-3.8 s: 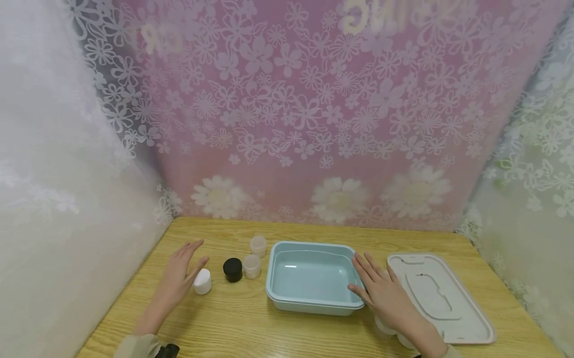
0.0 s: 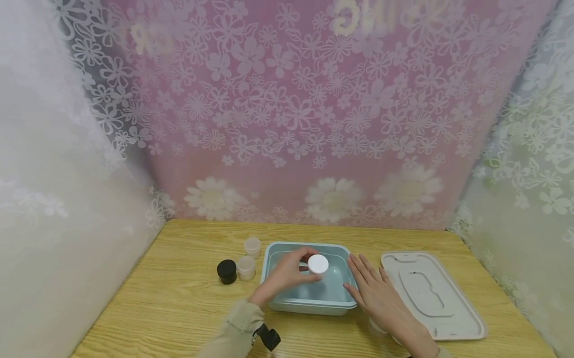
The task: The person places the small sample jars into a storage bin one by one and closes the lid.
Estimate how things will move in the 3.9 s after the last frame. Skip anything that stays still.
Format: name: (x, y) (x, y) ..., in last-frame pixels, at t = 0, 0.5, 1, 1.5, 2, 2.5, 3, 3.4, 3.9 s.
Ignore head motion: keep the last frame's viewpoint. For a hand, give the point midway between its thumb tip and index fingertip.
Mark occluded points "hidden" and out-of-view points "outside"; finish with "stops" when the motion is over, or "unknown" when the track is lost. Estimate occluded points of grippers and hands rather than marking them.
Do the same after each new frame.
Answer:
small jar with white lid: (317, 266) (329, 286) (335, 290) stops
left hand: (327, 266) (337, 287) (342, 292) (343, 291) (334, 266) (296, 241) (247, 236) (230, 239) (235, 261)

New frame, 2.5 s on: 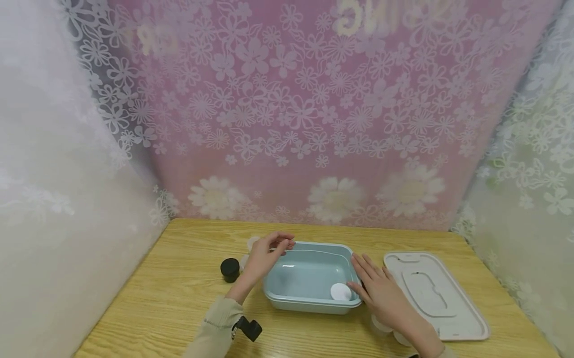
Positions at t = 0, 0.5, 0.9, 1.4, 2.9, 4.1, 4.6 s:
small black jar: (231, 270) (231, 270) (231, 270) (232, 267) (256, 245) (310, 272) (316, 286)
left hand: (298, 240) (250, 234) (233, 238) (238, 259) (266, 243) (319, 271) (324, 286)

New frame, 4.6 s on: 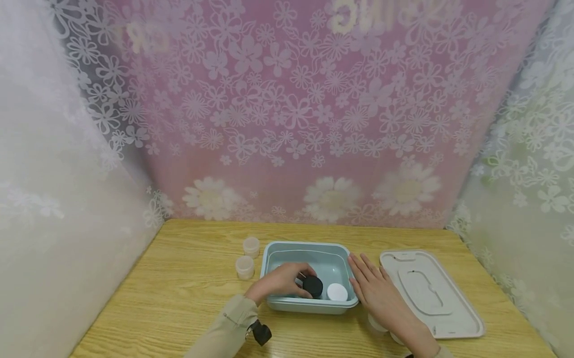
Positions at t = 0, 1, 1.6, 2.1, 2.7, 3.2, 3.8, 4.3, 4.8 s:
small translucent jar: (245, 266) (245, 266) (245, 266) (245, 266) (244, 267) (243, 258) (254, 248) (275, 256) (288, 269)
left hand: (320, 287) (310, 257) (266, 238) (251, 250) (252, 264) (251, 256) (262, 247) (284, 255) (296, 269)

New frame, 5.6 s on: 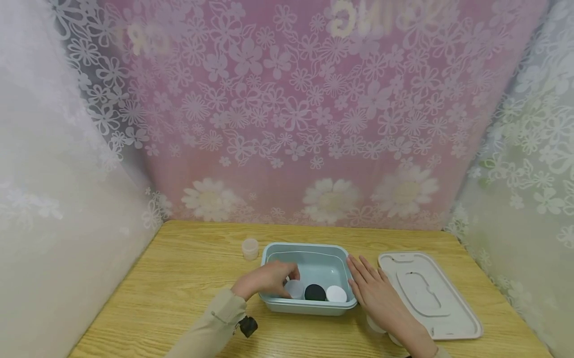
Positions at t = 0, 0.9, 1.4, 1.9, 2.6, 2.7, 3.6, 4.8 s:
small translucent jar: (250, 249) (250, 249) (250, 249) (250, 249) (250, 248) (250, 248) (248, 237) (276, 267)
left hand: (300, 290) (297, 251) (269, 233) (257, 238) (258, 244) (258, 245) (256, 235) (286, 267)

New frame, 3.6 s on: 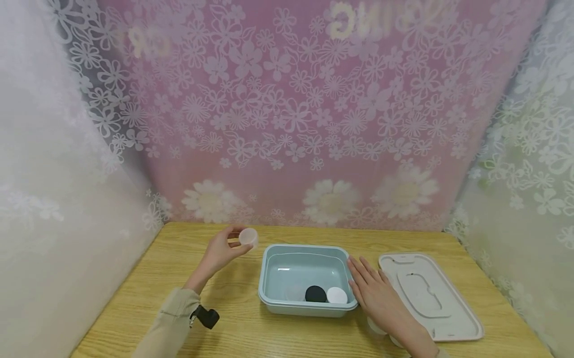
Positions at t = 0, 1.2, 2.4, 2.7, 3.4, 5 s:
small translucent jar: (248, 239) (277, 269) (278, 287) stops
left hand: (256, 237) (286, 268) (284, 288) (284, 292) (290, 287) (277, 253)

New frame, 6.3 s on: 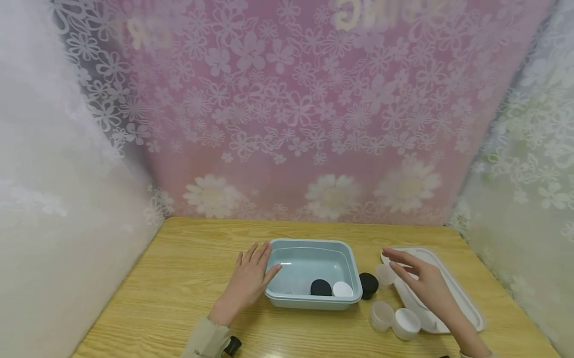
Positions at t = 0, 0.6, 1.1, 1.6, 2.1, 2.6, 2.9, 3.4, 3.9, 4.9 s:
small jar with white lid: (405, 324) (405, 324) (406, 305) (407, 286) (382, 261) (332, 253) (311, 252) (291, 254) (283, 262) (281, 268)
right hand: (391, 257) (408, 301) unknown

